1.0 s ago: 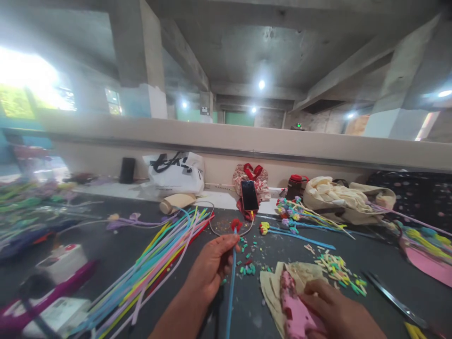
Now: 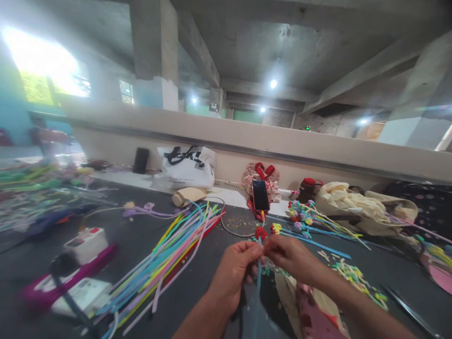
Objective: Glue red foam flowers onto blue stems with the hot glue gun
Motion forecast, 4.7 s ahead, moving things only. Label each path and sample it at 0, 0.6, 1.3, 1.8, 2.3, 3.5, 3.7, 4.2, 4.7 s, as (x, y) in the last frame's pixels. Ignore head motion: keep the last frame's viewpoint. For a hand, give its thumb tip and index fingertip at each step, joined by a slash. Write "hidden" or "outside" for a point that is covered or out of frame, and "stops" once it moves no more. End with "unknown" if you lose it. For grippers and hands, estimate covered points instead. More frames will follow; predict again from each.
blue stem with red flower: (258, 280) (272, 282) (269, 284) (268, 287) (267, 288) (259, 308) (259, 307) (259, 304) (260, 288)
left hand: (265, 245)/(262, 258) (274, 252)/(272, 264) (273, 261)/(271, 268) (270, 262)/(272, 266) (270, 264)/(271, 268) (281, 288)/(281, 297) (282, 288)/(281, 296) (280, 285)/(279, 295) (278, 264)/(277, 276)
right hand: (272, 253)/(266, 257) (277, 259)/(280, 267) (276, 256)/(279, 261) (279, 262)/(278, 267) (279, 260)/(278, 265) (290, 274)/(288, 280) (290, 273)/(290, 281) (292, 270)/(286, 278) (305, 239)/(307, 243)

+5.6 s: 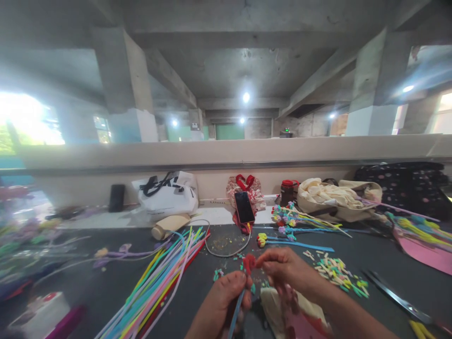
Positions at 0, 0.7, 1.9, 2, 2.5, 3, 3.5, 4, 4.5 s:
blue stem with red flower: (239, 300) (249, 316) (248, 316) (248, 316) (248, 316) (242, 306) (238, 302) (242, 305) (243, 308)
left hand: (249, 276)/(250, 287) (262, 296)/(261, 319) (261, 291)/(260, 315) (261, 290)/(261, 314) (266, 294)/(259, 305) (251, 281)/(251, 287) (244, 276)/(247, 285) (251, 279)/(249, 293) (257, 283)/(250, 292)
right hand: (263, 268)/(256, 270) (269, 321)/(257, 290) (263, 309)/(256, 288) (263, 306)/(257, 288) (259, 296)/(260, 289) (264, 256)/(269, 263) (262, 255)/(271, 270) (265, 270)/(259, 264) (263, 266)/(264, 266)

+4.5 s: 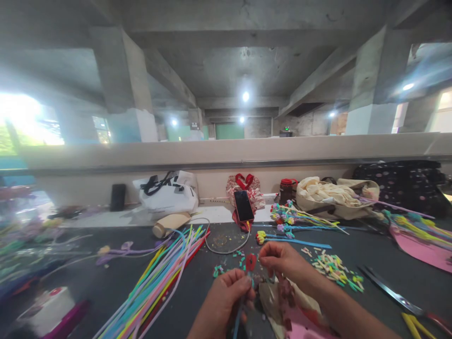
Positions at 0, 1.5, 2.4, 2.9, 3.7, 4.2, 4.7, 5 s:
blue stem with red flower: (242, 300) (228, 300) (247, 315) (238, 312) (226, 269) (229, 266) stops
long red stem: (176, 274) (176, 274) (176, 274) (176, 274) (176, 274) (173, 277) (160, 257) (192, 196)
left hand: (255, 277)/(248, 286) (241, 267)/(238, 275) (263, 294)/(255, 300) (254, 282)/(250, 290) (225, 270)/(232, 274) (229, 268)/(235, 274) (226, 267)/(232, 272) (224, 263)/(230, 269)
right hand: (261, 262)/(262, 261) (262, 272)/(265, 279) (262, 297)/(259, 286) (254, 260)/(248, 255) (197, 262)/(197, 260) (203, 258)/(201, 261) (193, 228)/(193, 230) (206, 203)/(207, 205)

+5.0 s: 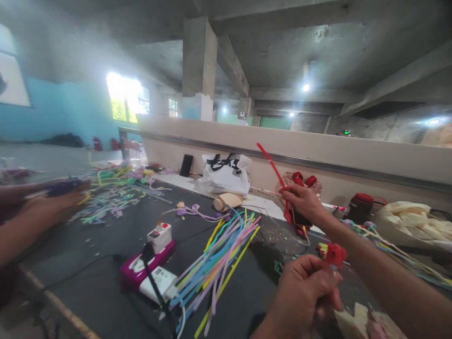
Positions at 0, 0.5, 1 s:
blue stem with red flower: (332, 273) (300, 298) (298, 276)
long red stem: (282, 183) (342, 225) (331, 251)
left hand: (337, 272)/(332, 279) (321, 262)/(313, 267) (326, 272)/(310, 269)
right hand: (281, 193)/(278, 195) (325, 222)/(323, 231) (303, 235)/(308, 247)

